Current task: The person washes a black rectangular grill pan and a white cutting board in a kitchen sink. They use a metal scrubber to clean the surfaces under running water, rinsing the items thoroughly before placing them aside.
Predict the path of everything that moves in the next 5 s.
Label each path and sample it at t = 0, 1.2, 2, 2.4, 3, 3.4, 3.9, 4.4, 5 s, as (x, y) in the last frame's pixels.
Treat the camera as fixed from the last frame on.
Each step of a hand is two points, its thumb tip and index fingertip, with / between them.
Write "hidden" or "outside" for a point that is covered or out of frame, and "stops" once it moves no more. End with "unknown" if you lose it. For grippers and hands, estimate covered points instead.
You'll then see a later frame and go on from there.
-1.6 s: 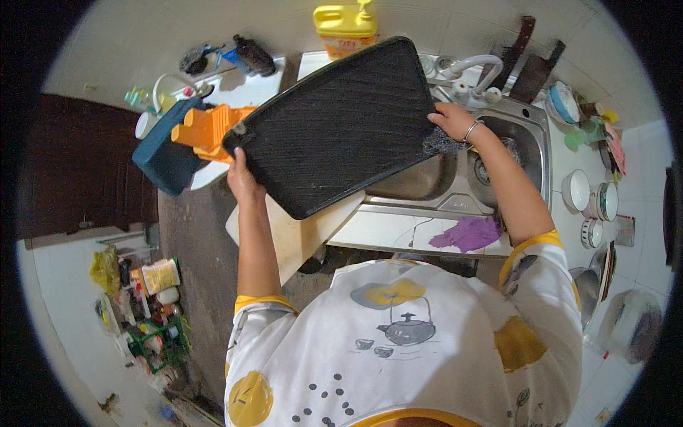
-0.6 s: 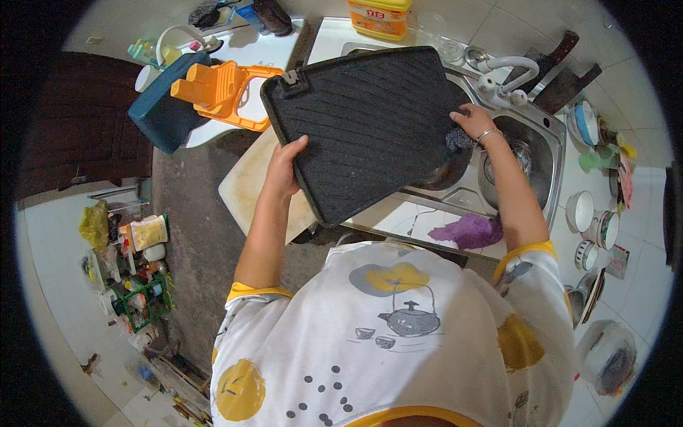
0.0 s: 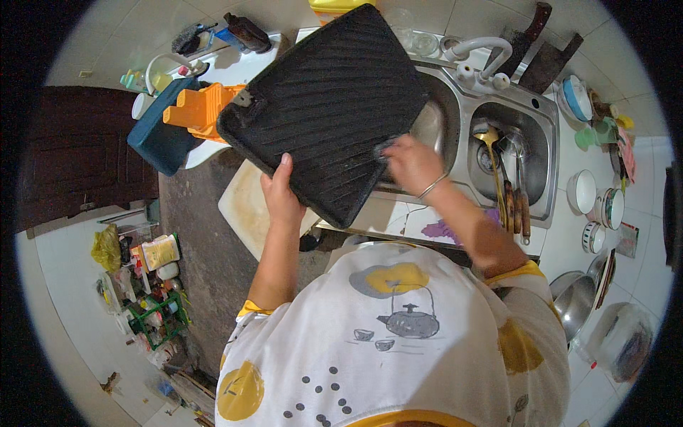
black rectangular grill pan: (326, 115) (338, 116) (327, 127) (326, 130) (346, 131) (365, 119) (412, 149) (476, 135) (431, 96)
steel wool scrubber: (383, 152) (395, 152) (438, 106) (459, 124) hidden hidden hidden hidden hidden
left hand: (284, 155)/(287, 138) (305, 160)/(302, 143) (272, 187)/(275, 167) (259, 182)/(268, 167) (272, 176)/(281, 162) (290, 152)/(300, 140) (317, 114)/(334, 123) (397, 85)/(407, 92) (353, 46)/(361, 53)
right hand: (394, 161)/(390, 156) (403, 171)/(393, 164) (444, 107)/(442, 99) (457, 111)/(457, 107) (494, 83)/(491, 74) (477, 96)/(479, 95) (499, 149)/(495, 154) (549, 173)/(552, 167) (501, 136)/(503, 133)

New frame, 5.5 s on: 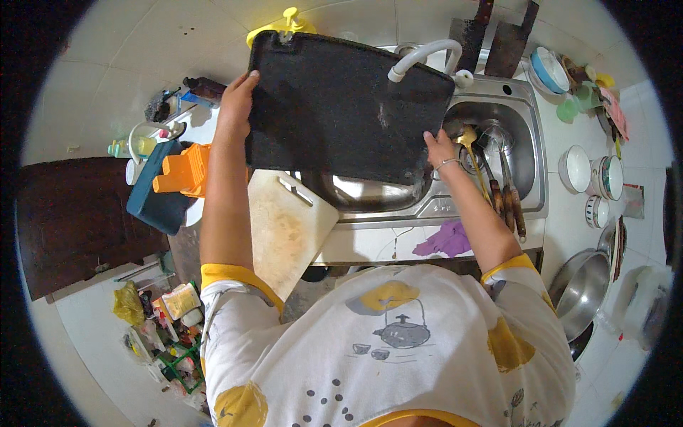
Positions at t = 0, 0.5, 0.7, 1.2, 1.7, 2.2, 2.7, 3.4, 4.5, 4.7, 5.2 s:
black rectangular grill pan: (347, 110) (320, 130) (305, 148) (256, 164) (300, 164) (315, 159) (323, 159) stops
steel wool scrubber: hidden hidden hidden (365, 157) (400, 110) (327, 121) (320, 146) (347, 109) (310, 136) (391, 121) (370, 100)
left hand: (254, 73)/(254, 73) (239, 123)/(235, 109) (247, 163)/(239, 144) (210, 204)/(196, 181) (247, 205)/(241, 187) (290, 214)/(277, 191) (301, 219)/(286, 199) (302, 212)/(294, 199) (291, 206)/(291, 199) stops
right hand: (424, 131)/(430, 130) (410, 114)/(408, 130) (399, 111)/(393, 123) (373, 158)/(370, 149) (397, 117)/(408, 110) (336, 142)/(331, 125) (330, 161)/(322, 149) (345, 121)/(344, 107) (323, 147)/(315, 137) (387, 136)/(389, 124) (375, 114)/(372, 98)

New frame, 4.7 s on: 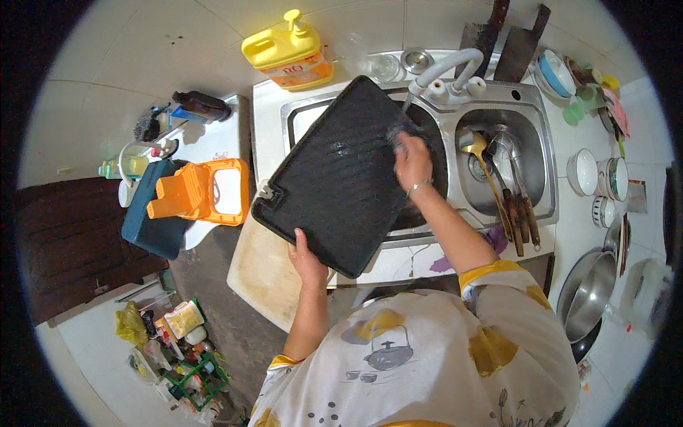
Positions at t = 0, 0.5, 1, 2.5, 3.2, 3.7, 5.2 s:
black rectangular grill pan: (341, 176) (336, 176) (338, 179) (340, 180) (341, 182) (340, 186) (316, 191)
steel wool scrubber: (401, 133) (380, 111) (338, 91) (345, 171) (383, 195) (336, 227) (373, 230)
left hand: (296, 229)/(297, 220) (298, 230)/(298, 221) (302, 231)/(299, 223) (296, 228)/(301, 219) (281, 226)/(300, 209) (279, 230)/(301, 209) (282, 245)/(289, 230)
right hand: (398, 149)/(400, 136) (385, 126)/(381, 110) (352, 97)/(340, 88) (355, 181)/(352, 170) (399, 196)/(389, 186) (368, 220)/(351, 214) (388, 238)/(380, 229)

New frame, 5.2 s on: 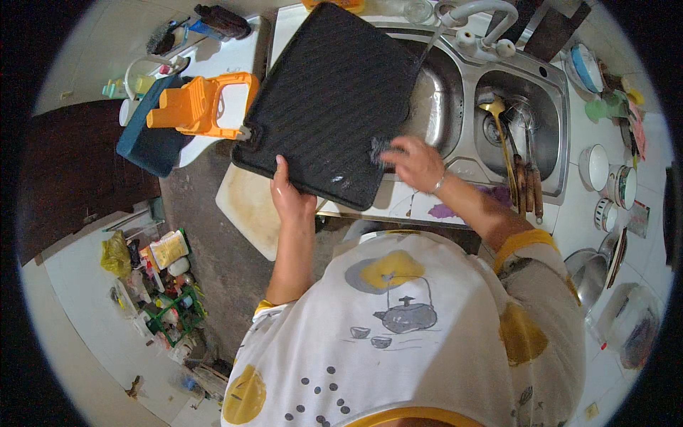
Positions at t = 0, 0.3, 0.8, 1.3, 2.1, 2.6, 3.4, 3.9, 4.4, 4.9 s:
black rectangular grill pan: (326, 109) (335, 114) (330, 106) (342, 94) (323, 135) (374, 203) (367, 146) (348, 136) (347, 134) (364, 131)
steel wool scrubber: (380, 151) (390, 133) (420, 83) (409, 85) (393, 89) stops
left hand: (279, 157)/(290, 146) (283, 173)/(292, 161) (276, 176)/(279, 164) (283, 169)/(278, 153) (265, 204)/(257, 196) (320, 253)/(340, 245) (276, 174)/(287, 165) (266, 171)/(266, 161) (269, 169)/(267, 162) (283, 166)/(272, 160)
right hand: (391, 171)/(385, 160) (408, 133)/(399, 129) (431, 88)/(431, 78) (494, 48)/(499, 43) (477, 79)/(469, 81) (490, 109)/(481, 122) (485, 137)/(482, 121) (478, 118)/(479, 118) (460, 105)/(465, 112) (465, 111)/(466, 115)

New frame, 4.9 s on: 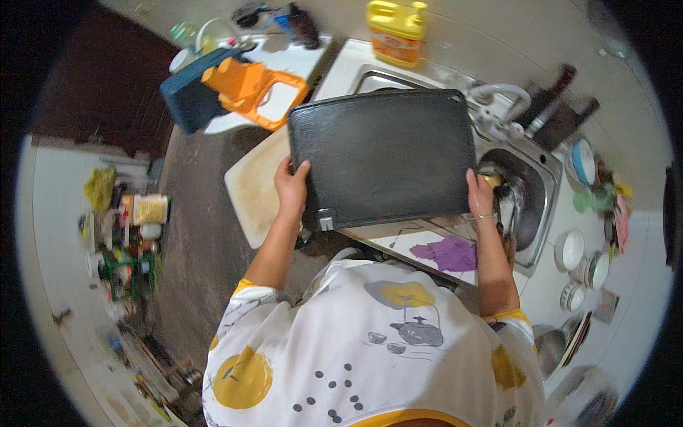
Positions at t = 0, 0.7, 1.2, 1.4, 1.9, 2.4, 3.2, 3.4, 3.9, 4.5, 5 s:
black rectangular grill pan: (382, 158) (368, 164) (390, 170) (401, 179) (509, 297) (523, 346) (520, 340) (520, 332) (540, 342) stops
white cutting board: (261, 187) (261, 187) (261, 187) (261, 187) (261, 187) (261, 187) (261, 187) (261, 187) (261, 187) (261, 187) (296, 176)
left hand: (304, 164)/(295, 156) (286, 157)/(297, 156) (299, 145)/(308, 143) (316, 142)/(320, 140) (504, 246)/(506, 226) (553, 311)/(558, 303) (550, 306)/(551, 297) (550, 300)/(552, 287) (511, 238)/(509, 229) (259, 175)/(258, 169) (241, 204)/(247, 203)
right hand: (467, 171)/(467, 177) (450, 178)/(448, 185) (473, 208)/(464, 217) (484, 229)/(473, 242) (504, 375)/(501, 369) (488, 401)/(487, 399) (493, 395)/(494, 387) (494, 388)/(492, 383) (527, 359)/(541, 360) (402, 160)/(403, 155) (364, 154)/(363, 154)

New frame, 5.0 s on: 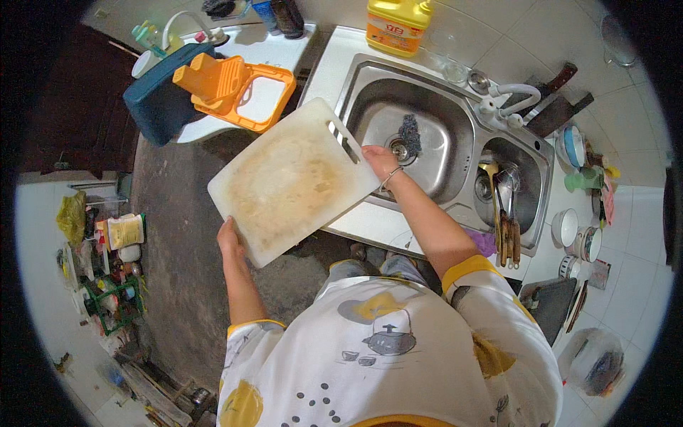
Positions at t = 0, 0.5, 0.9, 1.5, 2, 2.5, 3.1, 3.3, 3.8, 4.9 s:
white cutting board: (293, 181) (350, 161) (372, 152) (433, 161) (450, 163) (431, 147) (425, 137) (420, 137) (376, 144) (420, 142)
steel wool scrubber: (410, 132) (410, 132) hidden hidden hidden hidden hidden hidden (405, 141) (475, 113)
left hand: (230, 216)/(236, 214) (268, 187)/(280, 182) (287, 161)/(291, 160) (292, 116)/(335, 113) (361, 156)/(399, 153) (408, 141)/(410, 140) (407, 134)/(397, 124) (376, 129)/(367, 121) (339, 170)/(329, 150) (365, 166)/(365, 139)
right hand: (363, 151)/(361, 150) (417, 137)/(414, 142) (430, 134)/(426, 146) (500, 183)/(494, 188) (483, 187)/(477, 179) (442, 181)/(434, 176) (458, 147)/(448, 152) (445, 152)/(439, 159) (406, 159)/(409, 138) (476, 109)/(486, 104)

